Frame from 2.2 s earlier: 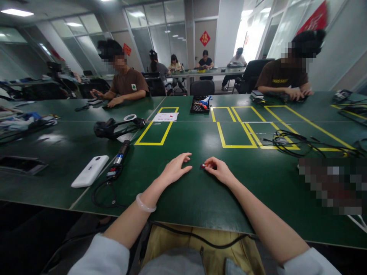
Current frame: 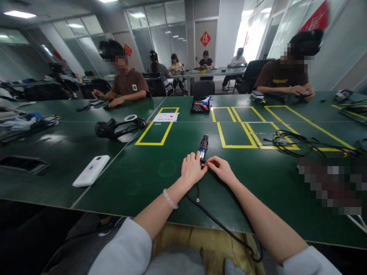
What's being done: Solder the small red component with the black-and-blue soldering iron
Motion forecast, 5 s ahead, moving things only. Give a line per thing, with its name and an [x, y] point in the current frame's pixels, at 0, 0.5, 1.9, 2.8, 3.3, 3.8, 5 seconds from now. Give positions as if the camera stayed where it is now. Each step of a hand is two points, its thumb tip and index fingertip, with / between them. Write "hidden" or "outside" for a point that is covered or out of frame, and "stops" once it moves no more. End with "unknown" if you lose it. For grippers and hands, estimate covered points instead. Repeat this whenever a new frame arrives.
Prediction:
black-and-blue corded soldering iron: [203, 152] [158, 155] [122, 157] [122, 157] hidden hidden [203, 151]
left hand: [207, 166]/[200, 152] [159, 166]/[153, 156] [208, 164]/[209, 158] [188, 168]/[188, 158] unknown

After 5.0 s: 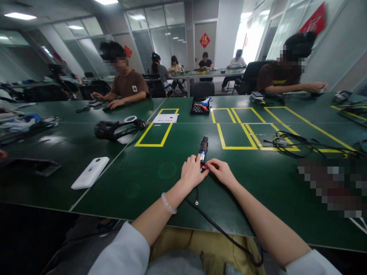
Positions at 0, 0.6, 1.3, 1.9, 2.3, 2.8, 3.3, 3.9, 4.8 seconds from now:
black-and-blue corded soldering iron: [203, 154] [169, 155] [124, 156] [122, 158] [122, 158] [122, 158] [122, 158] [154, 156] [200, 154]
small red component: hidden hidden hidden hidden [200, 173] [204, 167] [203, 168] [203, 169] [207, 165]
left hand: [208, 170]/[202, 156] [170, 169]/[165, 157] [125, 166]/[119, 159] [174, 157]/[176, 157] [208, 167]/[208, 159] [206, 168]/[203, 166] [189, 168]/[190, 158] unknown

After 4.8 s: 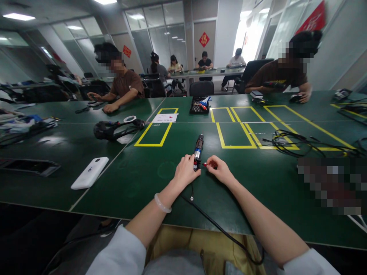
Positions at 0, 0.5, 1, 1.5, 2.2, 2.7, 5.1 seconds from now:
black-and-blue corded soldering iron: [198, 153] [202, 152] [202, 152] [172, 153] [117, 156] [115, 159] hidden
small red component: [205, 164] [203, 166] hidden hidden hidden hidden [200, 170]
left hand: [199, 170]/[196, 158] [202, 171]/[200, 158] [206, 166]/[199, 155] [172, 166]/[167, 155] [117, 169]/[110, 163] [165, 158]/[166, 156] unknown

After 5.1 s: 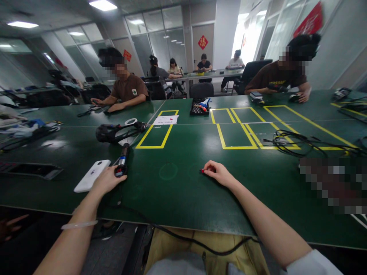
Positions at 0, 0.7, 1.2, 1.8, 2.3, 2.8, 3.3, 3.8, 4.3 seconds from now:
black-and-blue corded soldering iron: hidden [196, 156] [202, 155] [197, 154] [151, 158] [129, 158] stops

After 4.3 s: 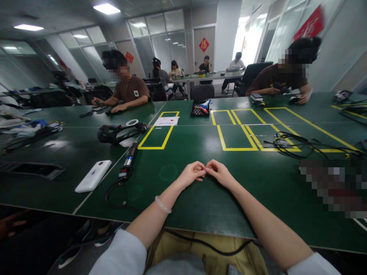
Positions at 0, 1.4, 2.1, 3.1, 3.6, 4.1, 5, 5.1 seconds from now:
black-and-blue corded soldering iron: [129, 161] [131, 159] [197, 155] [202, 155] [163, 157] [128, 160] [123, 161] [123, 161]
left hand: [208, 172]/[205, 170] [138, 173]/[133, 166] [199, 174]/[195, 161] [205, 170]/[198, 157] [164, 171]/[157, 161] [129, 169]/[122, 163] [196, 164]/[197, 160] [200, 165]/[201, 160]

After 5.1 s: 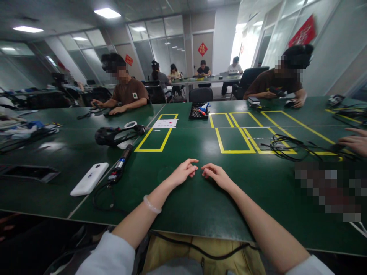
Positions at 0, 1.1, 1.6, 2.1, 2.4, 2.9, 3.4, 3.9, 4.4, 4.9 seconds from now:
black-and-blue corded soldering iron: [121, 164] [121, 164] [138, 161] [154, 158] [190, 159] [201, 159] [200, 158] [166, 160] [126, 162] [125, 160]
left hand: [198, 167]/[199, 163] [191, 173]/[193, 167] unknown

